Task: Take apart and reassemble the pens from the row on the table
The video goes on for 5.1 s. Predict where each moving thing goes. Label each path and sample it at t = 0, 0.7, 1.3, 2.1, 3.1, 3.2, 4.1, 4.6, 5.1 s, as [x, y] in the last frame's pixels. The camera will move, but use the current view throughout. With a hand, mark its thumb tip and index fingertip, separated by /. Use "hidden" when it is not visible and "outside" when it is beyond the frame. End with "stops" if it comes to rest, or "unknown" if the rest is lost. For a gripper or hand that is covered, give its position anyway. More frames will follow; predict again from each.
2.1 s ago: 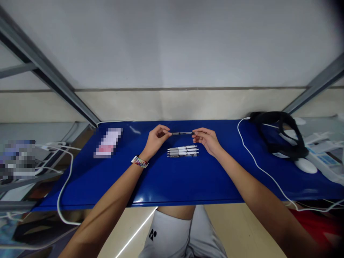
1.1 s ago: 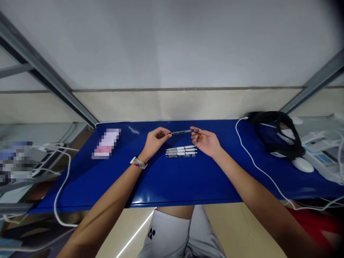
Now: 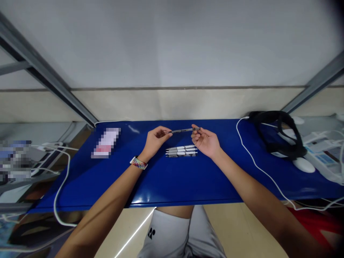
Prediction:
dark gray pen: [183, 130] [183, 130] [184, 130] [184, 131] [183, 131] [183, 130] [182, 131] [182, 143] [182, 145]
left hand: [174, 135]/[171, 133] [173, 134]/[171, 132] [173, 134]/[171, 132] [173, 135]/[171, 133] [173, 134]/[171, 132] [173, 134]/[171, 132] [172, 135]/[169, 133] [175, 144]/[175, 146] [176, 147]/[177, 148]
right hand: [199, 129]/[194, 127] [200, 129]/[195, 127] [200, 129]/[196, 126] [199, 130]/[198, 127] [199, 130]/[198, 128] [199, 129]/[199, 128] [196, 130]/[192, 126] [190, 143]/[188, 142] [189, 143]/[188, 146]

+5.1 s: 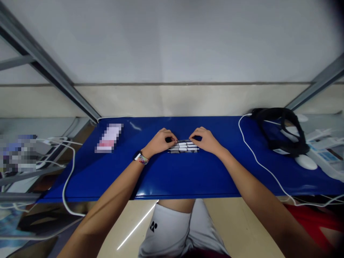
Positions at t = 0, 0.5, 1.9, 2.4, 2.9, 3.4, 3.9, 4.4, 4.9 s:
dark gray pen: [183, 152] [183, 152] [183, 152] [183, 152] [181, 154] [182, 155] [184, 135] [183, 130] [181, 131]
left hand: [177, 142]/[178, 143] [175, 130]/[177, 133] [174, 130]/[176, 134] [174, 131]/[177, 134] [171, 129]/[174, 131] [172, 127]/[174, 131] [182, 134]/[181, 136] [177, 129]/[176, 131] [171, 124]/[171, 137]
right hand: [191, 139]/[189, 141] [192, 134]/[188, 135] [189, 138]/[184, 137] [189, 137]/[184, 137] [179, 156]/[177, 159] [181, 157]/[181, 157] [187, 137]/[187, 137] [195, 128]/[193, 128] [193, 130]/[192, 128]

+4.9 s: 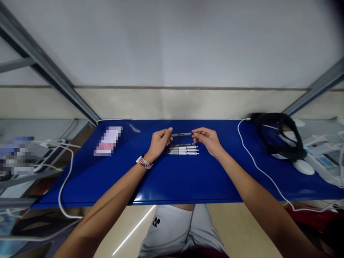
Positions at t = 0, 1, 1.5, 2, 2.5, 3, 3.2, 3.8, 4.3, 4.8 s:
left hand: [171, 128]/[171, 141] [170, 128]/[169, 139] [169, 128]/[168, 127] [170, 128]/[169, 130] [170, 127]/[169, 131] [170, 127]/[169, 134] [169, 127]/[168, 133] [171, 129]/[170, 135] [176, 133]/[173, 134] [173, 132]/[174, 128]
right hand: [193, 134]/[192, 132] [197, 131]/[196, 130] [203, 128]/[202, 128] [205, 128]/[203, 127] [207, 128]/[206, 127] [208, 128]/[206, 126] [208, 128]/[206, 127] [204, 129]/[203, 128] [197, 132]/[196, 131] [197, 132]/[196, 131]

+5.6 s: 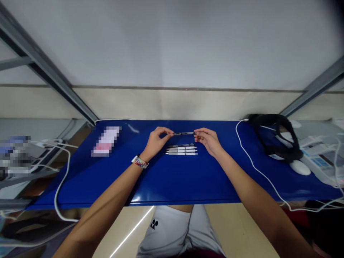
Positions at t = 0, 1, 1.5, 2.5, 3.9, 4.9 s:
right hand: [196, 133]/[195, 132] [201, 129]/[196, 127] [201, 129]/[197, 127] [203, 129]/[200, 126] [202, 131]/[201, 127] [203, 129]/[198, 125]

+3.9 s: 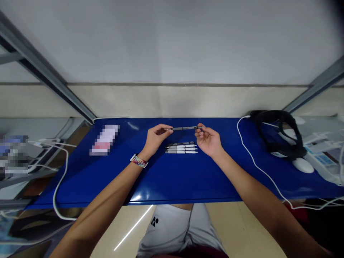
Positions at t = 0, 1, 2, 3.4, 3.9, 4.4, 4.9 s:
dark gray pen: [184, 128] [183, 127] [185, 128] [181, 139] stops
left hand: [174, 131]/[172, 129] [172, 130]/[170, 128] [174, 132]/[172, 129] [173, 139]/[174, 141] [171, 141]/[173, 143] [169, 130]/[172, 132] [167, 131]/[172, 133]
right hand: [202, 129]/[200, 125] [203, 126]/[198, 123] [202, 128]/[201, 125] [192, 137]/[189, 138] [191, 139]/[189, 141] [195, 131]/[191, 131] [192, 136]/[188, 134]

